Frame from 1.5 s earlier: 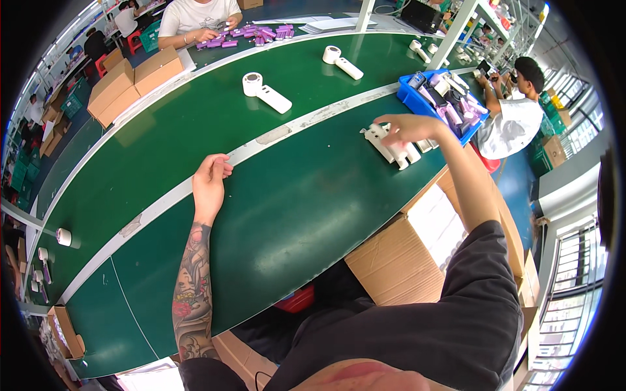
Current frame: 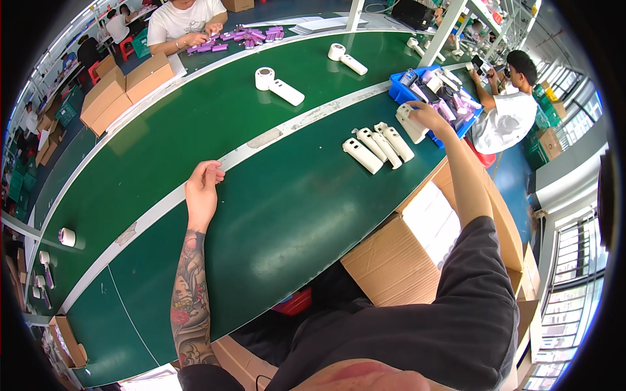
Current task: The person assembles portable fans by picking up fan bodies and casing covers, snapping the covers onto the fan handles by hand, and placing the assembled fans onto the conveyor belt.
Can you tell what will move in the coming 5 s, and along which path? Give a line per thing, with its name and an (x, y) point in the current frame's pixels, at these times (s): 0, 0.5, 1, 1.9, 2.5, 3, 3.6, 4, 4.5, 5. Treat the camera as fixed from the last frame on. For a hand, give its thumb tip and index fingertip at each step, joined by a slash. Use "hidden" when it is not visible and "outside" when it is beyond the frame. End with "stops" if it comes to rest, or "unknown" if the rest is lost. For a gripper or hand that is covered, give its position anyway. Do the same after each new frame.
white portable fan: (67, 237) (67, 237) (67, 237) (67, 237) (79, 206) (170, 190) (176, 188) (190, 182) (187, 173) (191, 170)
white casing cover: hidden (416, 127) (378, 94) (217, 171) (214, 183) (218, 170) (210, 177) (223, 154) (226, 165) (228, 164)
white casing cover: (410, 124) (409, 144) stops
right hand: (413, 119)/(408, 106) (414, 120)/(398, 119) (380, 95)/(375, 85) (221, 176)/(219, 169) (218, 186)/(216, 178) (220, 178)/(218, 161) (214, 187)/(209, 167) (221, 171)/(225, 148) (221, 182)/(222, 149) (221, 181)/(222, 151)

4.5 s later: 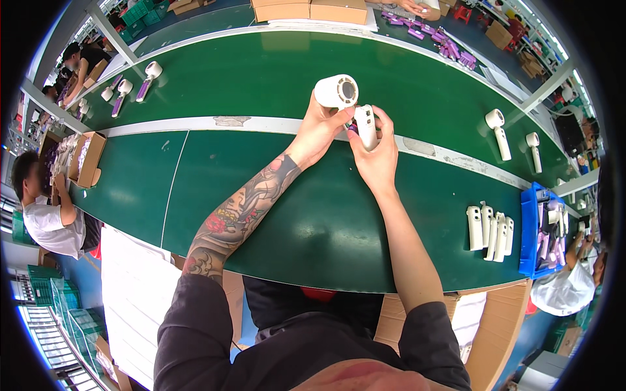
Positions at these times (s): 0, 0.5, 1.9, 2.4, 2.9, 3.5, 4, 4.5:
white portable fan: (343, 104) (347, 105) (343, 107) (343, 107) (358, 106) (348, 102) (368, 118) (431, 85)
white casing cover: (366, 127) (369, 128) (357, 128) (354, 128) (363, 126) (356, 121) (371, 138) (436, 95)
left hand: (351, 112)/(343, 87) (355, 119)/(344, 87) (338, 115)/(341, 89) (343, 124)/(348, 91) (356, 130)/(364, 110) (366, 133)/(363, 109) (350, 115)/(363, 118) (350, 112)/(360, 113)
right hand: (351, 136)/(373, 112) (353, 136)/(372, 114) (346, 137)/(359, 123) (349, 139)/(359, 119) (353, 140)/(365, 117) (354, 141)/(360, 115) (378, 127)/(357, 127) (413, 122)/(414, 116)

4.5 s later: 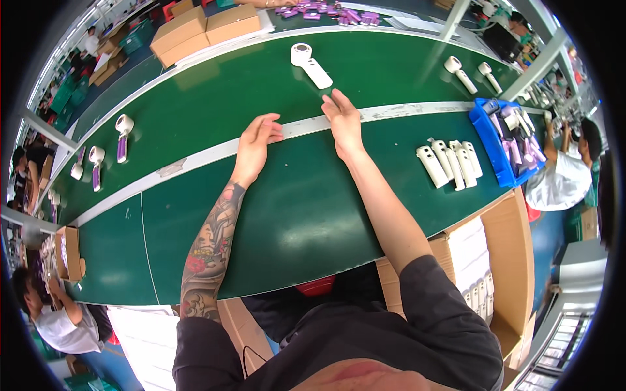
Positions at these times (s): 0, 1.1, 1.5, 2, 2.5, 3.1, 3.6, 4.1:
white portable fan: (123, 137) (123, 137) (123, 137) (123, 137) (123, 137) (228, 76) (363, 120) (293, 97)
white casing cover: (431, 166) (401, 158) (371, 165) (311, 149) (307, 138) (301, 120) (302, 112) (302, 118)
left hand: (269, 122)/(279, 117) (271, 119)/(281, 115) (272, 120)/(280, 116) (186, 117)/(171, 111) (153, 112)/(148, 120) (182, 81)/(191, 80) (254, 104)/(266, 104) (280, 112)/(292, 104)
right hand: (331, 103)/(331, 96) (406, 153)/(398, 137) (373, 174)/(371, 153) (316, 160)/(310, 144) (303, 148)/(300, 132) (291, 133)/(291, 119) (292, 122)/(297, 108) (298, 125)/(301, 106)

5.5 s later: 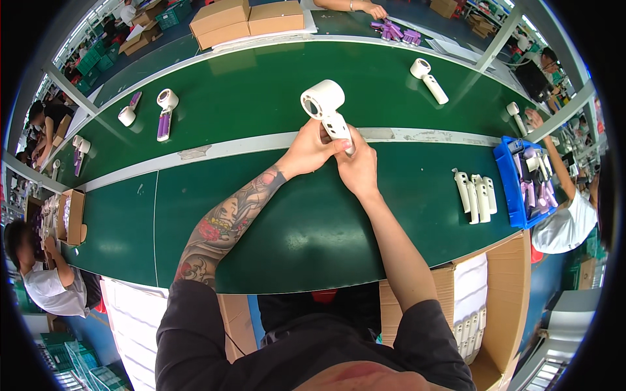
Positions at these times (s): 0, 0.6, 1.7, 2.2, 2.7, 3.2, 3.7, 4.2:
white portable fan: (328, 112) (407, 81) stops
white portable fan: (165, 113) (165, 113) (165, 113) (165, 113) (213, 92) (309, 98) (326, 110) (333, 97)
white casing cover: (338, 132) (415, 91) stops
white casing cover: (463, 193) (463, 193) (437, 178) (331, 143) (337, 147) (361, 123) (344, 122) (341, 124)
left hand: (346, 144)/(344, 120) (323, 117)/(335, 121) (324, 121)/(334, 125) (268, 101)/(263, 85) (218, 107)/(201, 91) (312, 113)/(309, 97) (315, 109)/(324, 110) (319, 110)/(332, 104)
right hand: (337, 149)/(341, 126) (377, 126)/(373, 121) (434, 167)/(436, 168) (329, 148)/(331, 135) (336, 151)/(336, 133) (353, 132)/(355, 118) (340, 132)/(342, 115) (335, 132)/(340, 111)

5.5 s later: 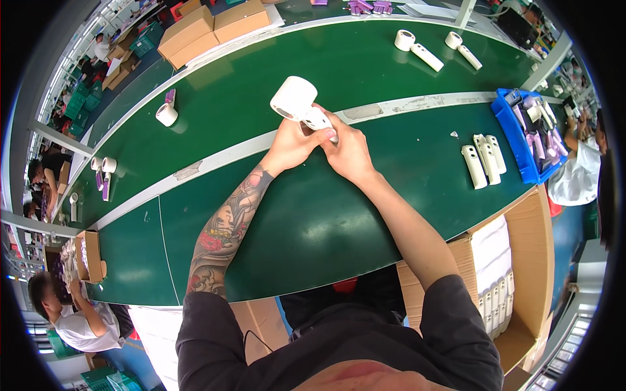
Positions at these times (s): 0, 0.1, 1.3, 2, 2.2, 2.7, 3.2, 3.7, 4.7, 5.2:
white portable fan: (304, 109) (305, 107) (330, 102) (405, 73) stops
white portable fan: (167, 110) (167, 110) (167, 110) (167, 110) (167, 110) (167, 110) (211, 84) (229, 78) (320, 110) (318, 111)
white casing cover: (322, 124) (322, 123) (338, 116) (415, 82) stops
white casing cover: (473, 167) (473, 167) (473, 167) (469, 159) (467, 158) (358, 126) (330, 121) (328, 119) (336, 126) (334, 125)
left hand: (331, 138)/(330, 110) (330, 137)/(328, 110) (292, 103)/(300, 94) (289, 104)/(294, 93) (290, 102)/(294, 90) (275, 101)/(266, 84) (214, 89)/(191, 93) (229, 73)/(228, 75) (286, 97)/(312, 93) (311, 104)/(321, 91)
right hand: (326, 142)/(323, 114) (326, 143)/(323, 117) (348, 116)/(330, 122) (462, 135)/(466, 134) (467, 164)/(473, 162) (354, 132)/(351, 119) (324, 132)/(323, 120) (322, 127)/(321, 116) (333, 133)/(334, 112) (337, 135)/(336, 113)

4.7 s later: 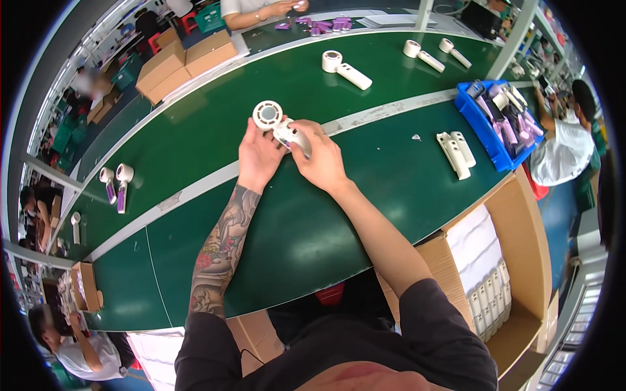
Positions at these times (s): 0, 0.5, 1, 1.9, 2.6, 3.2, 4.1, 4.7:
white portable fan: (277, 127) (267, 129) (273, 131) (279, 124) (296, 124) (311, 90) stops
white casing cover: (292, 140) (291, 139) (295, 142) (296, 136) (303, 136) (312, 102) stops
white casing cover: (450, 156) (450, 156) (450, 156) (450, 156) (450, 156) (450, 156) (447, 155) (374, 136)
left hand: (250, 119)/(274, 112) (272, 123)/(282, 110) (289, 136)/(284, 110) (313, 145)/(305, 127) (274, 127)/(289, 123) (286, 130)/(285, 122) (337, 201)/(344, 205) (331, 365)/(324, 380)
right hand: (297, 148)/(294, 128) (300, 149)/(297, 128) (302, 150)/(305, 125) (310, 151)/(316, 135) (322, 132)/(303, 133) (330, 129)/(325, 122) (453, 153)/(455, 142) (379, 130)/(382, 112)

